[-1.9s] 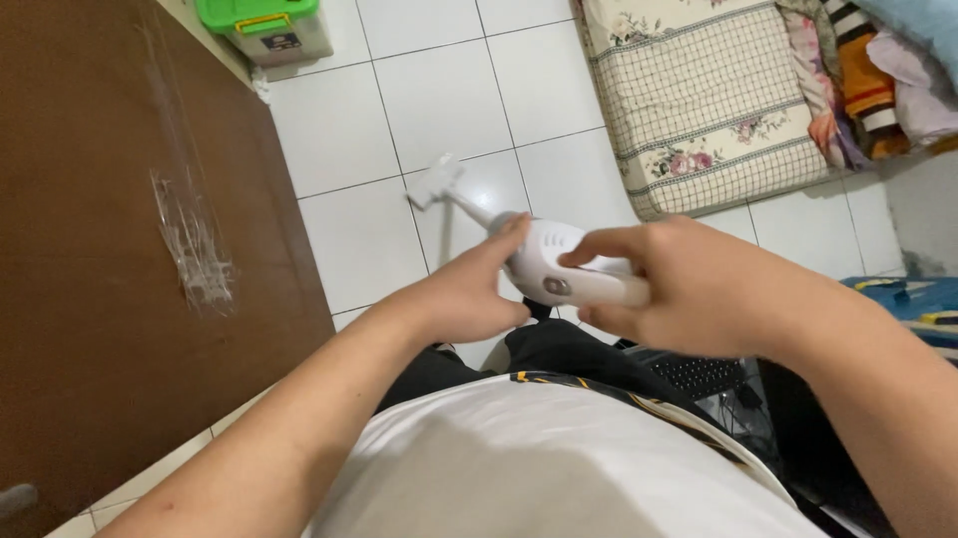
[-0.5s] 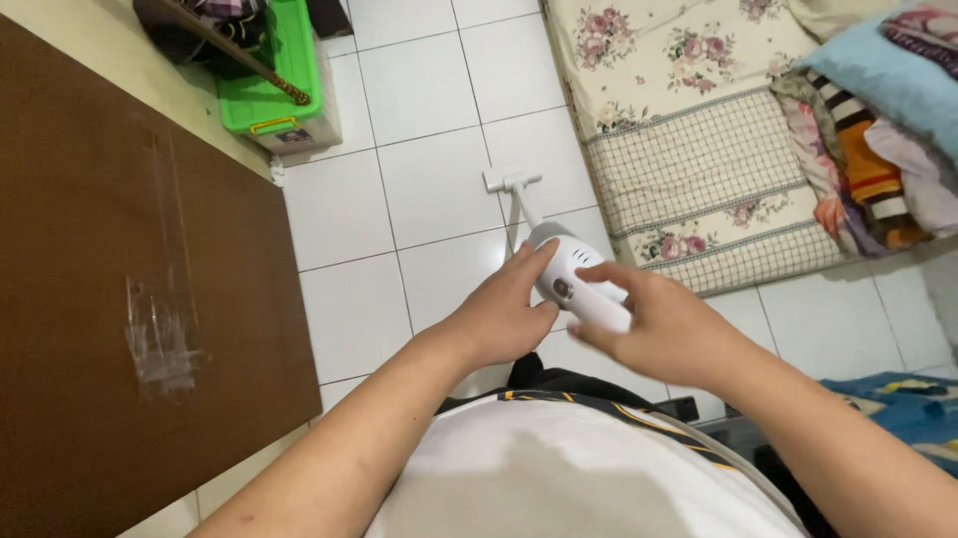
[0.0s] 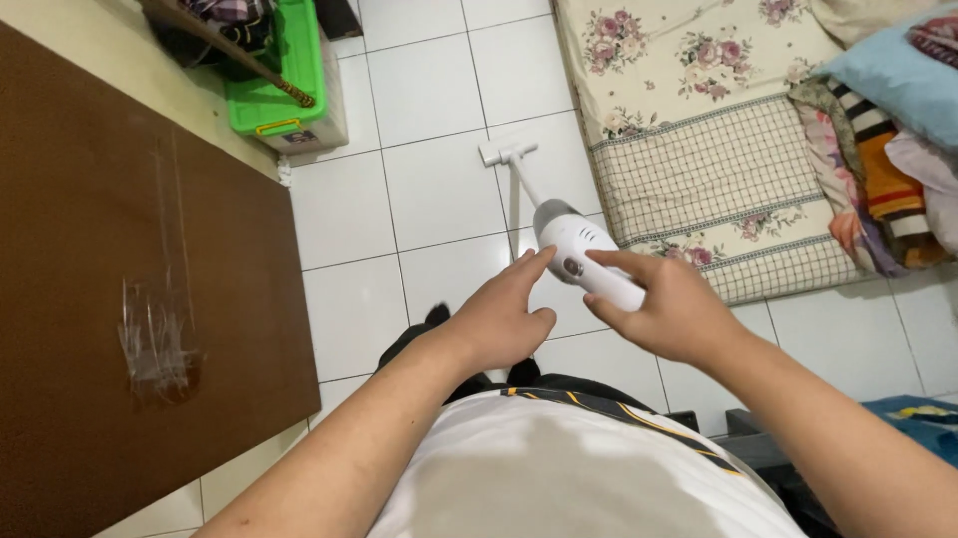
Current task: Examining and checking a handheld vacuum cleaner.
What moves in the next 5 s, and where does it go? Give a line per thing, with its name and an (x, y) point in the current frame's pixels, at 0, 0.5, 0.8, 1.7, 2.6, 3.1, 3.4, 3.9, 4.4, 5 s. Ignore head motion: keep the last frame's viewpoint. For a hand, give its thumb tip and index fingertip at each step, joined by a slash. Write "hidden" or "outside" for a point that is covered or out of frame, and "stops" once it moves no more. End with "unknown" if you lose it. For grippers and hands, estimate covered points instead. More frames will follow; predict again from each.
white handheld stick vacuum cleaner: (572, 242) (573, 184) (551, 107) outside outside outside outside outside outside outside
left hand: (544, 315)/(547, 247) (550, 229)/(566, 172) (524, 147)/(554, 104) (473, 54)/(511, 11) outside outside outside outside outside outside
right hand: (587, 302)/(591, 258) (580, 238)/(585, 198) (547, 153)/(559, 120) (495, 24)/(512, 2) outside outside outside outside outside outside

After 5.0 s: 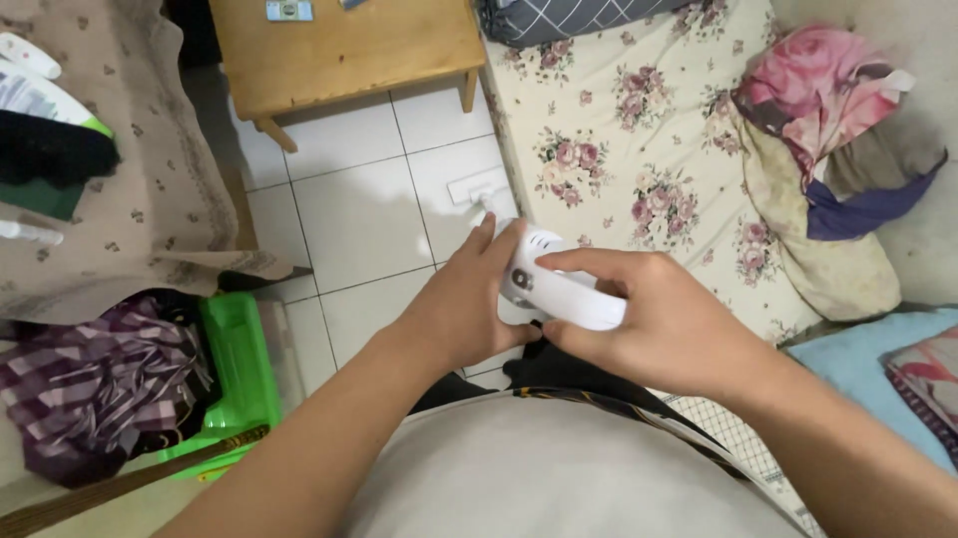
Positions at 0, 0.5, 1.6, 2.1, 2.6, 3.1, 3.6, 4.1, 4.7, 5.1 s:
white handheld stick vacuum cleaner: (536, 257) (572, 234) (560, 218) (574, 216) (569, 226) (587, 227) (587, 234) (580, 241) (598, 242) (616, 234)
left hand: (535, 336)/(521, 216) (561, 268)/(562, 201) (558, 250)/(555, 215) (571, 249)/(561, 215) (570, 258)/(559, 222) (584, 264)/(569, 224) (580, 265)/(569, 226) (567, 277)/(562, 236) (585, 287)/(574, 241) (605, 285)/(600, 215)
right hand: (556, 329)/(541, 267) (584, 302)/(561, 233) (897, 23)/(846, 10) unknown

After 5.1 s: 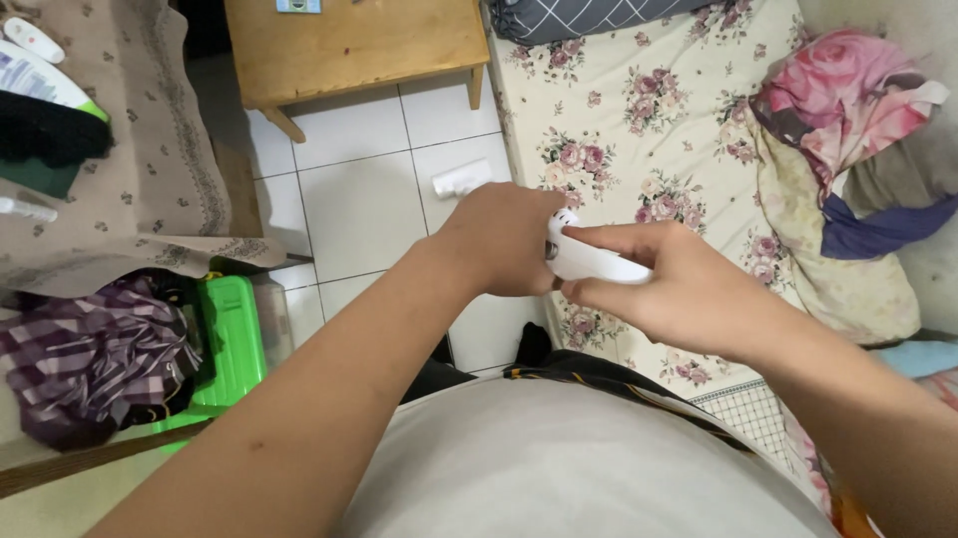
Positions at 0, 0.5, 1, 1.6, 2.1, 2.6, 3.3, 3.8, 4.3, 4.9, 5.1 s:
white handheld stick vacuum cleaner: (561, 236) (535, 228) (530, 225) (528, 238) (517, 244) (520, 249) (504, 231) (495, 234) (501, 263) (536, 270) (549, 279)
left hand: (552, 288)/(555, 216) (531, 276)/(536, 200) (526, 270)/(531, 198) (516, 281)/(528, 206) (504, 287)/(518, 212) (514, 291)/(516, 227) (504, 276)/(505, 215) (489, 279)/(491, 222) (496, 305)/(483, 254) (534, 324)/(512, 273) (550, 330)/(526, 281)
right hand: (578, 294)/(562, 252) (541, 284)/(541, 239) (533, 281)/(531, 234) (532, 297)/(534, 248) (517, 302)/(523, 254) (531, 305)/(528, 258) (508, 282)/(512, 234) (505, 287)/(501, 234) (516, 321)/(508, 267) (562, 337)/(537, 274) (583, 350)/(548, 290)

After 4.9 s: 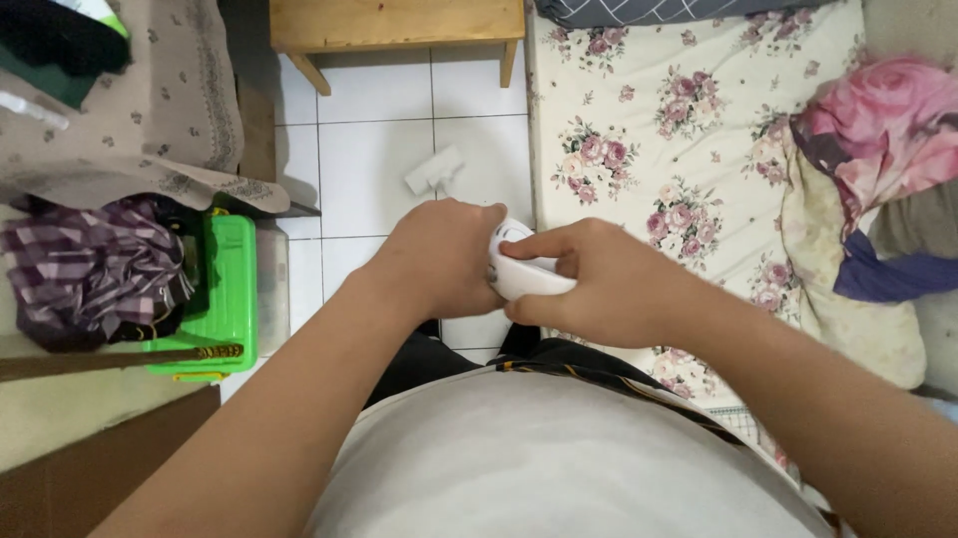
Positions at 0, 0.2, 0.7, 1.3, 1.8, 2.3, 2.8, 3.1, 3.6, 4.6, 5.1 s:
white handheld stick vacuum cleaner: (507, 245) (520, 257) (523, 274) (471, 272) (359, 258) (250, 245) (190, 232) (197, 217) (226, 215) (381, 216) (448, 204)
left hand: (500, 301)/(487, 246) (515, 310)/(500, 257) (521, 327)/(502, 267) (484, 333)/(455, 263) (370, 314)/(349, 262) (267, 301)/(256, 229) (213, 288)/(220, 215) (220, 255)/(221, 200) (247, 266)/(247, 207) (398, 271)/(376, 187) (478, 262)/(434, 213)
right hand: (515, 314)/(509, 250) (535, 331)/(517, 268) (549, 348)/(524, 284) (487, 351)/(474, 289) (354, 331)/(364, 271) (216, 315)/(240, 264) (140, 299)/(177, 250) (155, 278)/(183, 236) (187, 285)/(216, 240) (382, 274)/(384, 225) (469, 269)/(456, 222)

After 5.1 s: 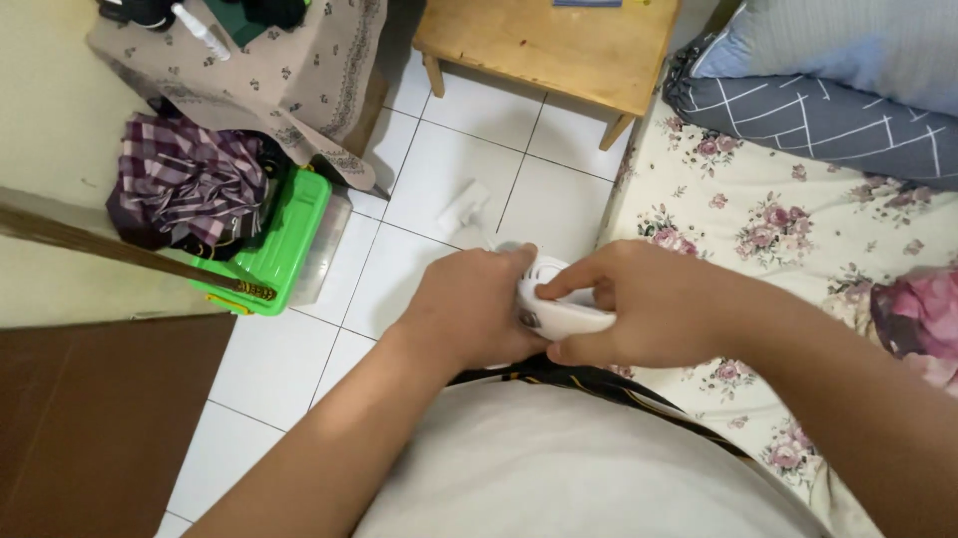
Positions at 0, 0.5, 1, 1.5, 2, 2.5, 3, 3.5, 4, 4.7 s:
white handheld stick vacuum cleaner: (540, 284) (560, 289) (535, 297) (465, 317) (392, 355) (323, 385) (302, 423) (284, 482) (307, 488) (365, 534)
left hand: (545, 346)/(521, 281) (568, 350)/(536, 288) (550, 354)/(510, 270) (476, 374)/(450, 293) (400, 397)/(386, 333) (320, 432)/(323, 374) (297, 455)/(314, 402) (275, 465)/(297, 434) (306, 531)/(320, 453) outside/(366, 514)
right hand: (544, 360)/(540, 301) (601, 360)/(563, 297) (576, 367)/(537, 309) (512, 393)/(481, 337) (429, 440)/(410, 373) (352, 457)/(342, 391) (317, 525)/(317, 448) outside/(289, 511) outside/(330, 522) outside

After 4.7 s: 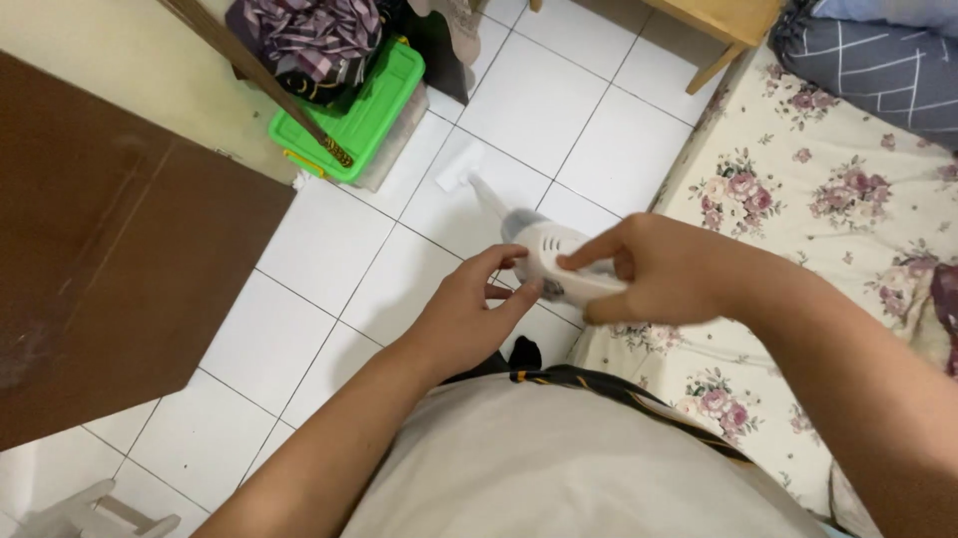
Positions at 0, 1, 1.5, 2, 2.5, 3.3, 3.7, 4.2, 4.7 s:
white handheld stick vacuum cleaner: (545, 251) (599, 332) (560, 296) (461, 301) (404, 305) (307, 351) (304, 386) (276, 368) (312, 333)
left hand: (541, 290)/(528, 255) (580, 333)/(566, 322) (547, 329)/(537, 300) (469, 323)/(453, 290) (392, 307)/(397, 283) (295, 408)/(321, 318) (275, 454)/(320, 344) (264, 458)/(305, 309) (305, 369)/(326, 319)
right hand: (582, 323)/(568, 269) (642, 419)/(616, 351) (599, 368)/(582, 307) (500, 371)/(481, 314) (438, 371)/(428, 320) (299, 437)/(318, 372) (265, 476)/(314, 409) (206, 417)/(281, 384) (251, 384)/(319, 347)

